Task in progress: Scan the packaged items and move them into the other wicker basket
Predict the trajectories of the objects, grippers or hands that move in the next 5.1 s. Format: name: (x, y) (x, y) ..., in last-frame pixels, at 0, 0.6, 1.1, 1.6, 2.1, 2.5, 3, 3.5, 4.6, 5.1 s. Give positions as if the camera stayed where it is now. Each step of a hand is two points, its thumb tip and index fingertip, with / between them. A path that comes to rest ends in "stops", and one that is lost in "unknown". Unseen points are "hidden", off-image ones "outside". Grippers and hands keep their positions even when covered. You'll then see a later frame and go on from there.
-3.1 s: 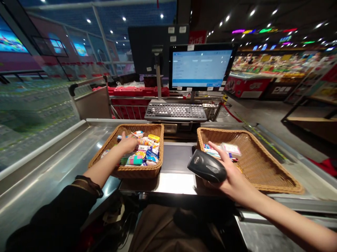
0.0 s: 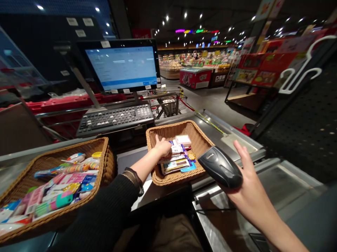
black barcode scanner: (221, 168) (207, 166) (155, 175) (123, 189) (127, 185) (133, 183) (144, 182) (213, 165) (217, 167) (170, 173)
flat yellow lollipop: hidden hidden hidden hidden (97, 166) (114, 165) (125, 162) (173, 151) (179, 159) (179, 159)
left hand: (167, 150)/(169, 151) (162, 147)/(165, 148) (70, 179)/(80, 172) (63, 189)/(67, 191) (73, 167)/(79, 169) (94, 162)/(97, 166) (107, 159)/(111, 162) (160, 150)/(161, 154) (168, 153)/(169, 155) (76, 174)/(82, 171)
right hand: (220, 176)/(214, 157) (207, 174)/(208, 147) (160, 183)/(147, 167) (137, 194)/(112, 177) (137, 192)/(128, 186) (142, 189)/(135, 182) (153, 188)/(141, 170) (210, 175)/(209, 159) (214, 176)/(214, 158) (170, 182)/(166, 165)

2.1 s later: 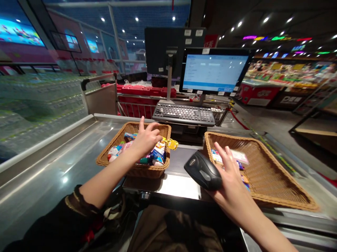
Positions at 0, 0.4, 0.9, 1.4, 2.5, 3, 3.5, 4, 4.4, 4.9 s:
black barcode scanner: (203, 172) (208, 173) (221, 177) (327, 204) (335, 209) (259, 183) (242, 178) (229, 174) (225, 178) (225, 179)
flat yellow lollipop: (172, 144) (185, 149) (194, 151) (231, 161) (232, 172) stops
orange striped candy on a stick: (156, 142) (156, 142) (156, 142) (156, 142) (156, 142) (156, 142) (156, 142) (178, 141) (195, 146) (197, 146)
left hand: (159, 138)/(160, 141) (174, 141)/(174, 144) (183, 142)/(183, 146) (219, 155)/(220, 159) (230, 162)/(229, 163) (151, 143)/(153, 143) (142, 139)/(147, 139) (170, 137)/(174, 136) (187, 141)/(190, 140) (188, 141)/(193, 141)
right hand: (213, 182)/(206, 173) (216, 182)/(210, 172) (230, 186)/(221, 166) (319, 212)/(319, 193) (326, 216)/(330, 196) (256, 191)/(255, 173) (239, 189)/(238, 171) (229, 182)/(226, 165) (233, 188)/(223, 165) (235, 190)/(224, 167)

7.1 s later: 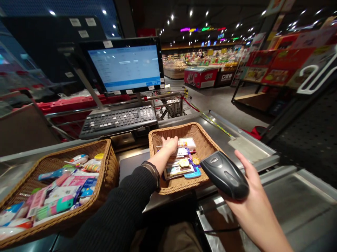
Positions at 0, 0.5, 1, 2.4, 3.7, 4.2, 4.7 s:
black barcode scanner: (225, 175) (214, 174) (185, 178) (170, 182) (233, 179) (241, 178) (238, 179)
orange striped candy on a stick: (93, 167) (93, 167) (86, 170) (141, 156) (180, 135) (180, 139) (180, 140)
left hand: (175, 146)/(176, 142) (170, 145)/(171, 143) (91, 161)/(101, 158) (135, 147)/(141, 147) (171, 134)/(171, 136) (172, 139)/(172, 140) (173, 141)/(175, 141)
right hand: (219, 182)/(224, 160) (209, 182)/(210, 163) (183, 186)/(187, 155) (171, 192)/(168, 170) (226, 185)/(229, 170) (234, 183)/(234, 175) (233, 184)/(234, 176)

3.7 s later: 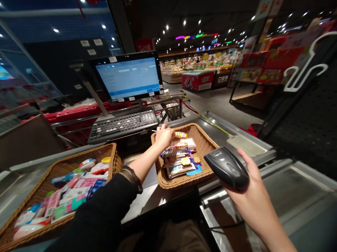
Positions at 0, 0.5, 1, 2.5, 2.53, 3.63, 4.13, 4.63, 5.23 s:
black barcode scanner: (227, 169) (235, 168) (232, 168) (178, 174) (178, 174) (154, 186) (154, 187) (154, 187) (208, 172)
yellow candy tube: (106, 160) (106, 160) (106, 160) (110, 164) (110, 164) (136, 161) (135, 160) (135, 160) (161, 150)
left hand: (172, 135)/(172, 137) (173, 140)/(173, 141) (174, 142)/(175, 142) (105, 167)/(106, 167) (104, 166)/(105, 167) (124, 166)/(130, 160) (125, 164)/(129, 160) (124, 164)/(128, 160) (153, 154)/(156, 151)
right hand: (221, 174)/(224, 161) (229, 173)/(229, 167) (228, 174)/(228, 167) (176, 182)/(175, 169) (175, 183)/(174, 169) (162, 191)/(153, 175) (160, 193)/(155, 181) (161, 193)/(153, 180) (204, 180)/(205, 166)

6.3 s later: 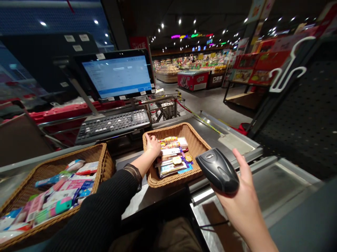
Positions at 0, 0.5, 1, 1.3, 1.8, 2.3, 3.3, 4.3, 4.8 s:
black barcode scanner: (217, 170) (194, 169) (161, 177) (153, 182) (150, 183) (133, 179) (120, 184) (175, 166) (224, 172)
yellow candy tube: (163, 143) (157, 148) stops
green and pink candy tube: (53, 209) (53, 209) (53, 209) (42, 218) (41, 211) (66, 183) (93, 171) (123, 156) (169, 147)
left hand: (158, 146)/(160, 148) (116, 158)/(119, 155) (49, 216)/(58, 205) (48, 220)/(59, 207) (52, 213)/(60, 201) (77, 184)/(80, 174) (96, 174)/(99, 164) (120, 160)/(123, 152) (162, 150)/(162, 147)
right hand: (213, 178)/(212, 169) (189, 178)/(190, 166) (159, 187)/(156, 168) (152, 191)/(148, 171) (148, 192)/(147, 172) (135, 188)/(129, 172) (130, 191)/(120, 183) (172, 175)/(173, 160) (218, 177)/(218, 171)

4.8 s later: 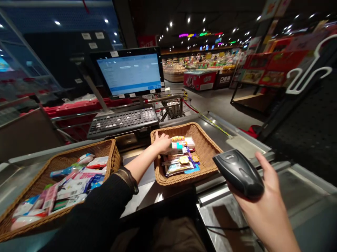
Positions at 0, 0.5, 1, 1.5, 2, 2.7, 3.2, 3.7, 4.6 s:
black barcode scanner: (239, 174) (232, 171) (177, 167) (114, 185) (104, 192) (109, 185) (113, 185) (142, 171) (222, 162)
purple and white snack bar: (71, 188) (71, 188) (71, 188) (71, 188) (75, 186) (94, 164) (100, 163) (124, 154) (179, 154)
left hand: (170, 149)/(169, 146) (169, 151)/(169, 149) (137, 164)/(138, 157) (65, 199)/(70, 190) (66, 197)/(71, 192) (75, 172)/(80, 168) (83, 171)/(89, 164) (109, 159)/(114, 154) (170, 155)/(172, 156)
right hand: (232, 179)/(231, 173) (226, 177)/(226, 172) (174, 176)/(174, 161) (119, 194)/(111, 182) (110, 202)/(100, 190) (118, 194)/(112, 187) (123, 193)/(116, 187) (149, 180)/(143, 163) (218, 170)/(218, 157)

